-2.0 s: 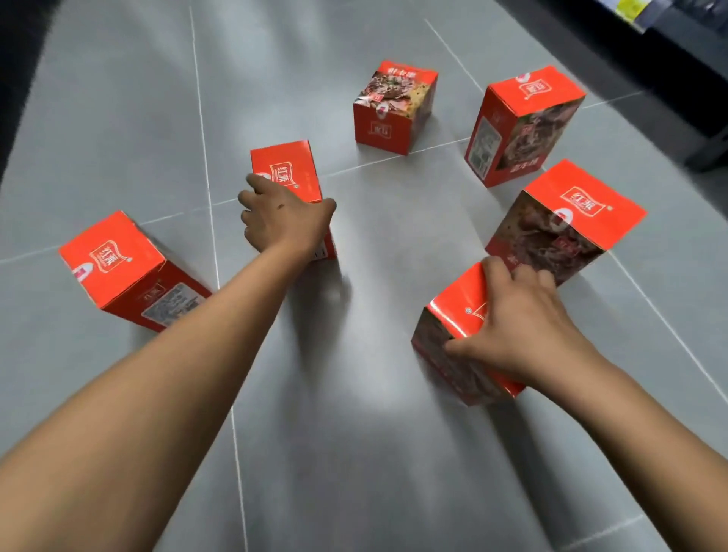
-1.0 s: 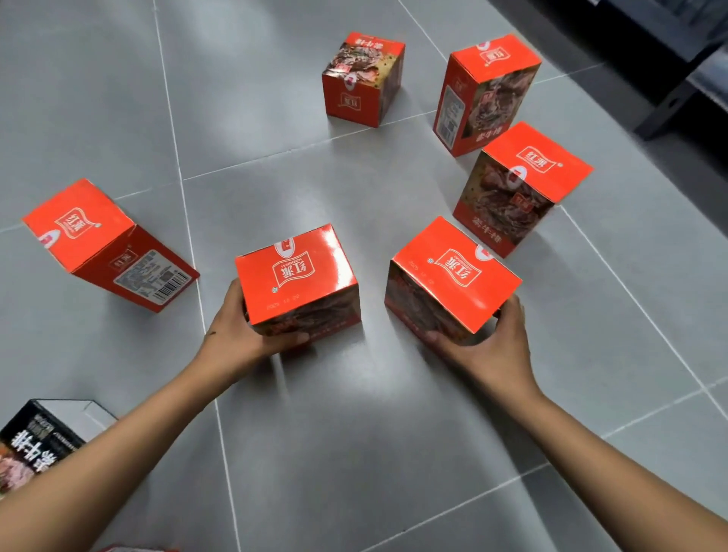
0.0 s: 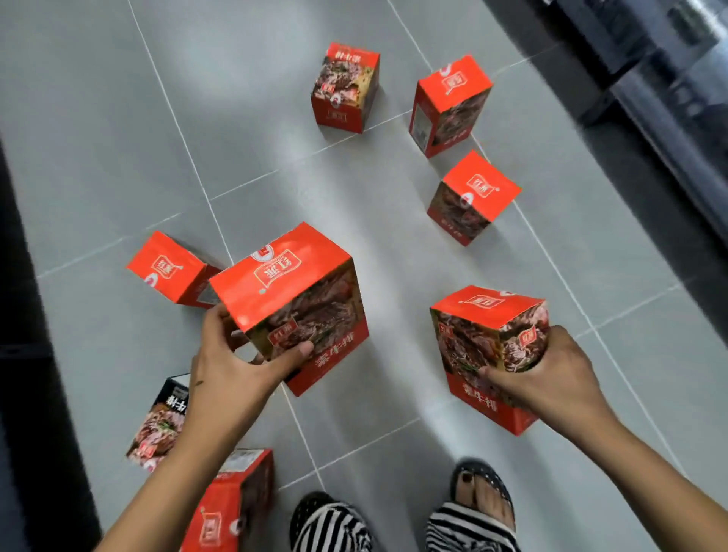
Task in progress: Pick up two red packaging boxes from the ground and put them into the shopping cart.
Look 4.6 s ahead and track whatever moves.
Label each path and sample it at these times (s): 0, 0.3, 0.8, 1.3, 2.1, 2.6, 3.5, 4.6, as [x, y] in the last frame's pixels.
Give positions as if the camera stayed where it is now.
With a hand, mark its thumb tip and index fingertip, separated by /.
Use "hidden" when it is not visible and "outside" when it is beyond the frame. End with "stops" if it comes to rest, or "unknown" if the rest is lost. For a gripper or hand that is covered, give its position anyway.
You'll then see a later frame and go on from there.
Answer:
red packaging box: [489, 355] outside hidden hidden hidden hidden hidden hidden
right hand: [481, 370]/[521, 341] outside unknown

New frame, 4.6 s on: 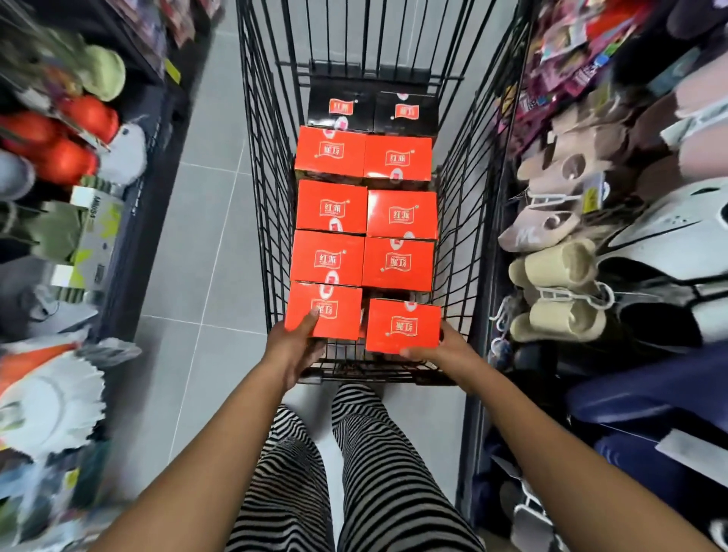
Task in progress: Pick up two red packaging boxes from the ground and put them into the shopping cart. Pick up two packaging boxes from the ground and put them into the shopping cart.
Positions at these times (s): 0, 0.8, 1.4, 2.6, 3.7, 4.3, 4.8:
red packaging box: [324, 313] [324, 310] [302, 354] outside outside outside outside
red packaging box: [403, 328] [397, 314] [376, 361] outside outside outside outside
black wire shopping cart: [370, 199] [368, 192] [356, 232] [352, 423] outside outside outside
left hand: [318, 311]/[313, 319] [339, 365]/[315, 359] [292, 417]/[282, 409] outside outside outside outside
right hand: [399, 357]/[412, 323] [417, 398]/[423, 383] [391, 434]/[402, 416] outside outside outside outside

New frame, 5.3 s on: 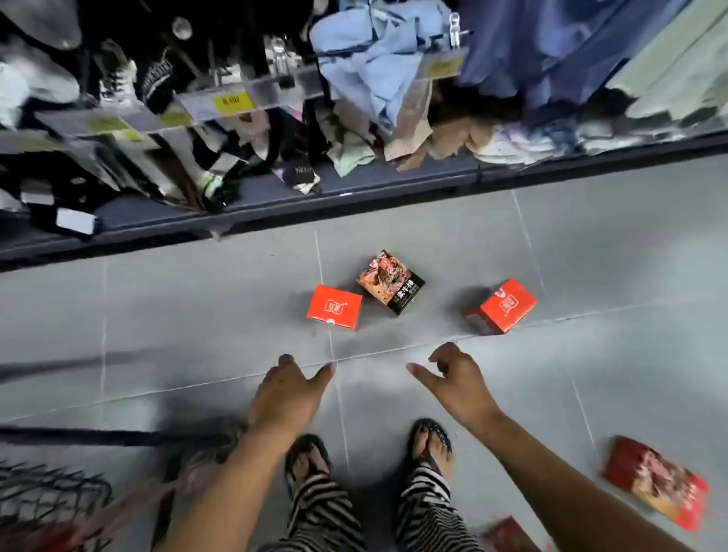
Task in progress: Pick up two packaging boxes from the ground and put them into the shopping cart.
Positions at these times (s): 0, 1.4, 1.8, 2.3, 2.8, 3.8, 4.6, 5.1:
red packaging box: [334, 307] [347, 301] [346, 302] [346, 299] [344, 276] hidden hidden hidden
black packaging box: [390, 282] [408, 325] [402, 322] [402, 318] [416, 299] hidden hidden hidden
left hand: [330, 360]/[290, 361] [351, 314]/[330, 272] [352, 315]/[331, 274] [345, 319]/[333, 277] [344, 299]/[328, 248] unknown
right hand: [407, 367]/[430, 366] [399, 332]/[425, 316] [396, 332]/[412, 306] [403, 317]/[405, 312] [422, 301]/[435, 301] unknown

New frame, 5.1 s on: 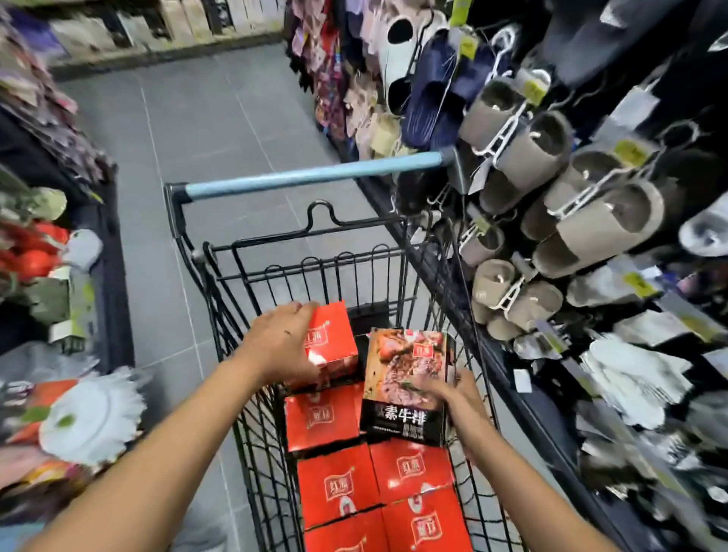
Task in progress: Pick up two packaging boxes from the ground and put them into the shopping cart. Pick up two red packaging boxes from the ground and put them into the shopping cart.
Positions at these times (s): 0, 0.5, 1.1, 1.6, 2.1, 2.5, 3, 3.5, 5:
red packaging box: [324, 344] [319, 344] [309, 345] stops
black packaging box: [407, 385] [383, 321] [385, 333] stops
left hand: [328, 367]/[318, 300] [322, 363]/[318, 296] [301, 335]/[282, 337] [340, 407]/[293, 373] outside outside outside outside outside
right hand: [411, 387]/[436, 371] [386, 355]/[409, 300] [404, 369]/[401, 302] [455, 535]/[489, 485] outside outside outside outside outside

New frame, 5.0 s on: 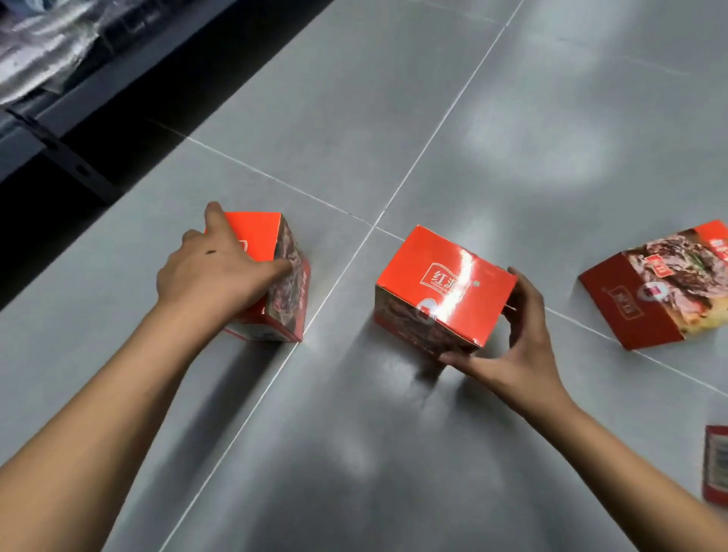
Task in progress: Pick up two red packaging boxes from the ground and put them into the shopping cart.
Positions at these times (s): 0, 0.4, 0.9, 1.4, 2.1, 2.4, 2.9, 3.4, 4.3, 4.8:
red packaging box: [264, 275] [260, 272] [99, 314] hidden hidden hidden hidden hidden hidden hidden
red packaging box: [444, 294] [421, 292] [453, 389] hidden hidden hidden hidden hidden hidden hidden
left hand: [290, 259]/[220, 210] [288, 266]/[222, 201] [119, 264]/outside unknown
right hand: [442, 358]/[493, 268] [393, 335]/[444, 287] [437, 371]/[454, 361] unknown

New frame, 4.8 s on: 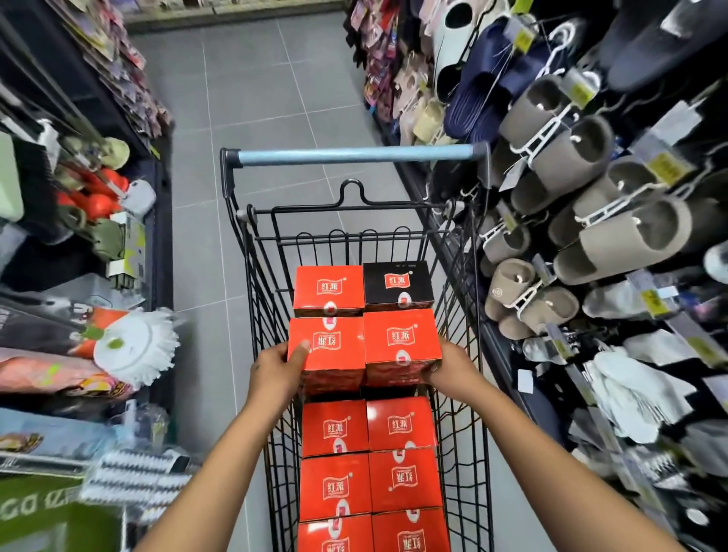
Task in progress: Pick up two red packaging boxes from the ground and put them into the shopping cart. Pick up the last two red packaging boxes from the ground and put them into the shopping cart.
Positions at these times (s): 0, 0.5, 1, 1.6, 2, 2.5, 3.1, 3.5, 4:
left hand: [306, 339]/[312, 352] [315, 345]/[289, 327] outside outside outside outside outside outside outside
right hand: [416, 371]/[414, 346] [421, 457]/[444, 446] outside outside outside outside outside outside outside

